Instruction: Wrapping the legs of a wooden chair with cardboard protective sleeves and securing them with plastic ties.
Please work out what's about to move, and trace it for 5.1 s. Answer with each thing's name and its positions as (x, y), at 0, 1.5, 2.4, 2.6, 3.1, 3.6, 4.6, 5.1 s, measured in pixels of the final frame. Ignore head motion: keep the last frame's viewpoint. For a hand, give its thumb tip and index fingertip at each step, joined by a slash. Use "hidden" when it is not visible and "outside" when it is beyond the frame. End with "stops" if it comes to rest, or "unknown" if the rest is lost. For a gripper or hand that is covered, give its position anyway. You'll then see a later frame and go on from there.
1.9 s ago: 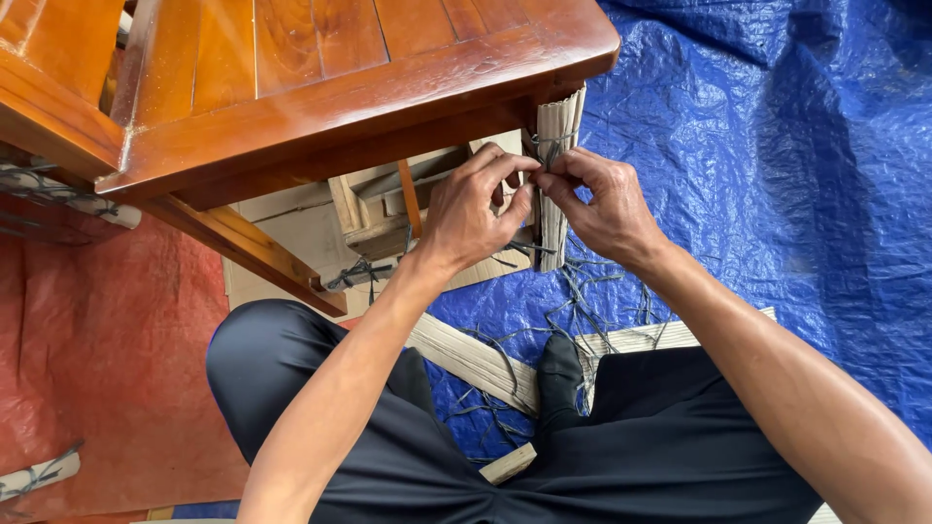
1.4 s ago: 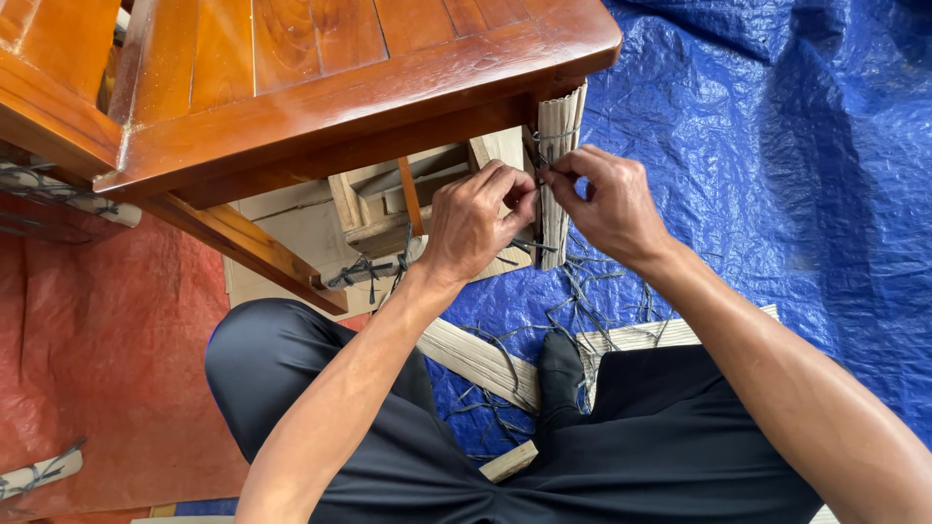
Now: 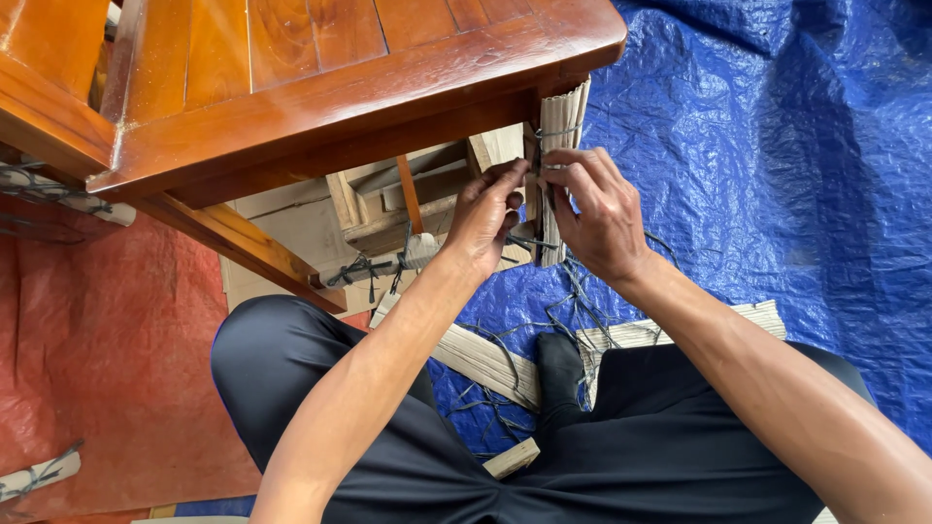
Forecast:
dark grey plastic tie: (536, 169) (536, 162) (548, 163) (549, 155) (546, 159) (543, 158) (536, 163) (536, 163)
left hand: (525, 161)/(524, 172) (533, 170)/(540, 155) (543, 170)/(542, 166) (537, 152)/(538, 160) (546, 161)/(540, 161) (530, 153)/(527, 161) (502, 182)/(498, 178) (466, 210)/(466, 205)
right hand: (548, 174)/(546, 180) (540, 163)/(543, 159) (557, 158)/(553, 159) (553, 155)/(557, 163) (551, 158)/(559, 172) (562, 162)/(567, 168) (668, 218)/(670, 223) (628, 306)/(629, 306)

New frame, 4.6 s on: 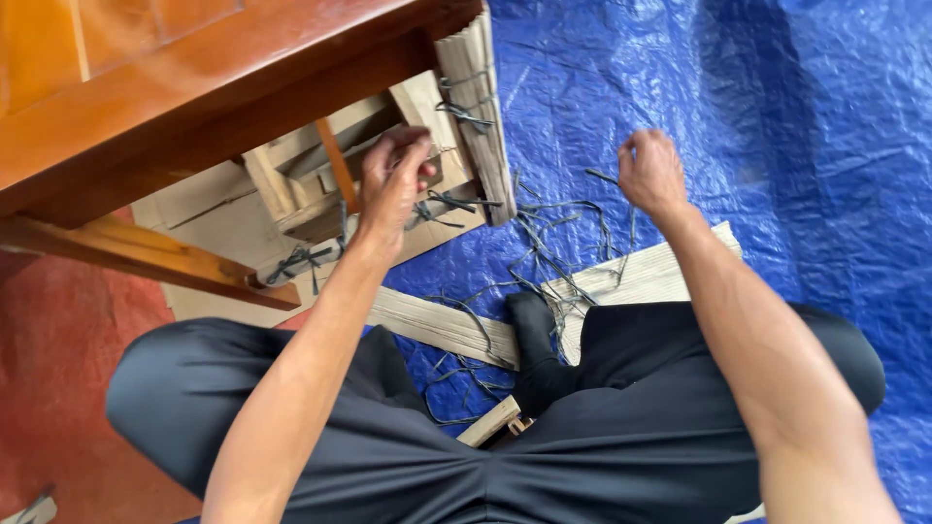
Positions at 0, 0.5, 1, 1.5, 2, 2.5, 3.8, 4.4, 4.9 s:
dark grey plastic tie: hidden hidden (558, 206) (528, 122) (509, 102) (472, 170) (648, 226) stops
dark grey plastic tie: hidden hidden hidden hidden hidden hidden (530, 218) (476, 236) (449, 222)
left hand: (430, 139)/(427, 134) (402, 176)/(403, 170) (408, 173)/(408, 166) (414, 162)/(413, 152) (445, 125)/(435, 120) (447, 145)/(456, 157) (376, 218)/(378, 203) (473, 240)/(471, 242) (451, 224)/(453, 241)
right hand: (624, 150)/(627, 155) (601, 247)/(602, 247) (566, 227)/(568, 214) (534, 139)/(535, 130) (501, 103)/(485, 96) (492, 144)/(494, 163) (530, 207)/(528, 213) (455, 251)/(450, 255) (537, 272)/(564, 267)

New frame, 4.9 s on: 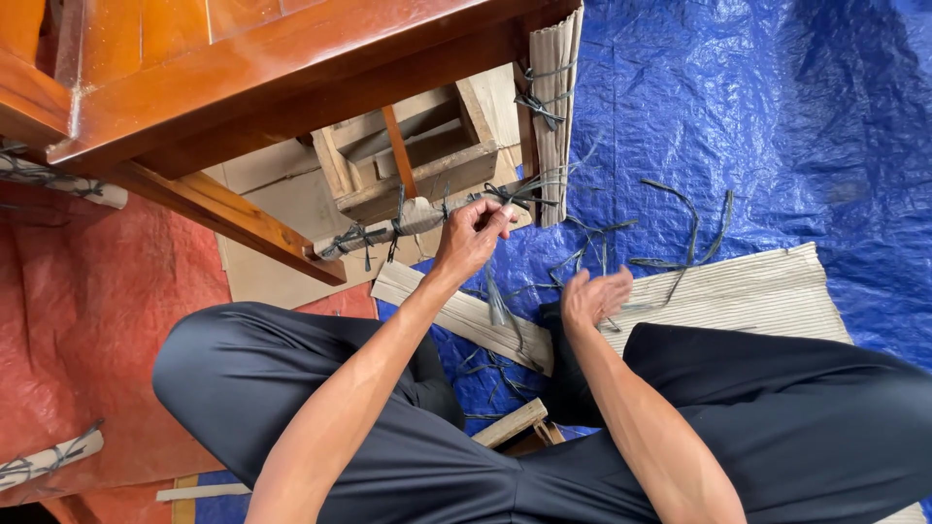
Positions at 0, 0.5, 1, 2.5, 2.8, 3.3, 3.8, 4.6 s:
dark grey plastic tie: (510, 204) (539, 192) (608, 66) (564, 109) (562, 109) (539, 120) (534, 126) (529, 124)
left hand: (512, 206)/(511, 223) (539, 207)/(536, 217) (446, 109)/(450, 89) (505, 102)/(500, 121) (505, 110)/(503, 125) (517, 122)/(518, 142) (530, 132)/(527, 145) (531, 161)/(530, 165)
right hand: (584, 269)/(612, 267) (551, 187)/(535, 181) (613, 84)/(609, 91) (573, 106)/(576, 116) (578, 112)/(578, 124) (572, 132)/(574, 138) (544, 136)/(543, 140) (544, 128)/(537, 117)

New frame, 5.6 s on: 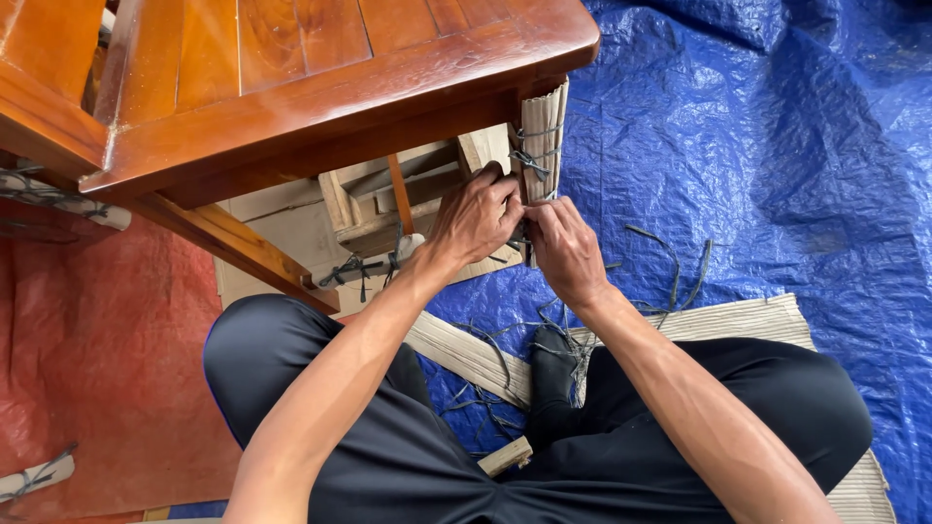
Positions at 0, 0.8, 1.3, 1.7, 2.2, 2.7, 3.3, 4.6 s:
left hand: (516, 200)/(509, 209) (509, 186)/(503, 192) (501, 179)/(497, 183) (501, 180)/(497, 185) (528, 200)/(521, 198) (526, 203)/(525, 208) (526, 199)/(524, 206) (528, 203)/(530, 195)
right hand: (527, 215)/(524, 215) (551, 203)/(554, 211) (558, 213)/(562, 208) (545, 204)/(546, 213) (545, 202)/(542, 212) (544, 203)/(535, 213) (532, 217)/(522, 223) (543, 197)/(533, 201)

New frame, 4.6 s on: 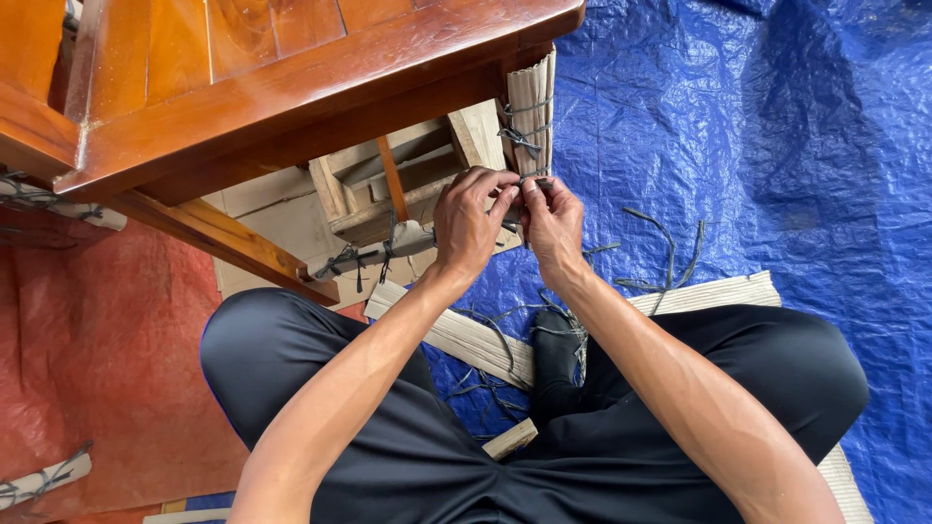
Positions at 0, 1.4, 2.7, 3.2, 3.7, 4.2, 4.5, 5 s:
dark grey plastic tie: (523, 182) (550, 185) stops
dark grey plastic tie: hidden hidden (586, 274) (603, 246) (573, 177) (572, 167) stops
left hand: (514, 189)/(516, 181) (495, 191)/(492, 182) (462, 202)/(464, 192) (465, 202)/(468, 192) (485, 180)/(502, 154) (511, 174)/(520, 162) (515, 182)/(528, 171) (519, 189)/(525, 184)
right hand: (531, 182)/(520, 187) (632, 190)/(626, 195) (585, 270)/(584, 268) (600, 229)/(598, 223) (573, 170)/(563, 160) (560, 168)/(547, 161) (562, 167)/(538, 161) (564, 169)/(541, 156)

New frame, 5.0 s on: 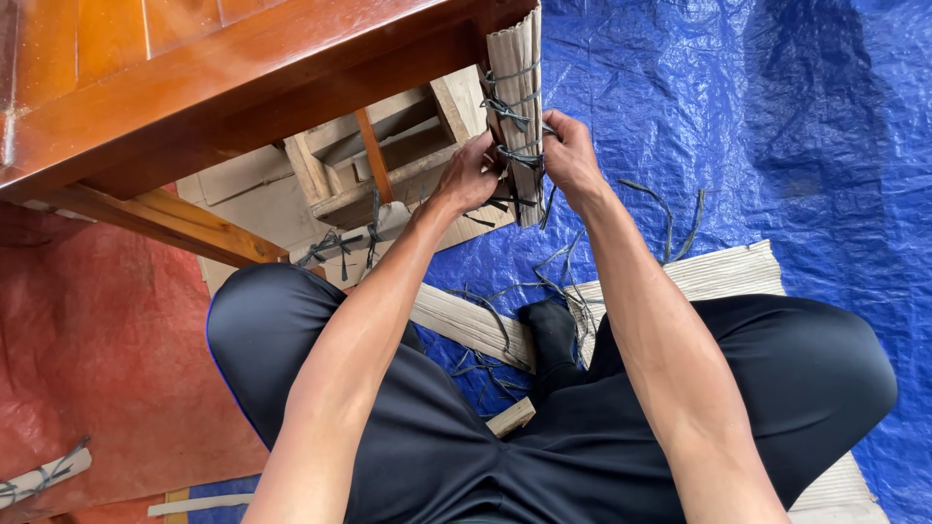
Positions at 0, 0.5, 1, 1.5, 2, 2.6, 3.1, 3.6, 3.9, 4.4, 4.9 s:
dark grey plastic tie: (549, 138) (602, 205) (541, 154) (497, 162) (496, 180) (502, 197) (504, 199) (509, 196) (509, 192) (515, 187) (520, 187)
left hand: (498, 164)/(504, 159) (493, 157)/(503, 148) (493, 154)/(504, 151) (479, 174)/(477, 176) (473, 199)/(471, 202) (490, 219)/(490, 221) (499, 196)/(497, 203) (501, 186)/(496, 193) (509, 189)/(502, 201) (483, 177)/(484, 182) (474, 171)/(475, 172)
right hand: (543, 141)/(518, 128) (596, 213)/(605, 212) (544, 148)/(533, 138) (551, 183)/(554, 195) (521, 200)/(531, 207) (511, 197)/(511, 194) (509, 202)/(499, 198) (509, 201)/(508, 204) (507, 200)/(511, 205) (539, 194)/(539, 203) (540, 196)/(543, 194)

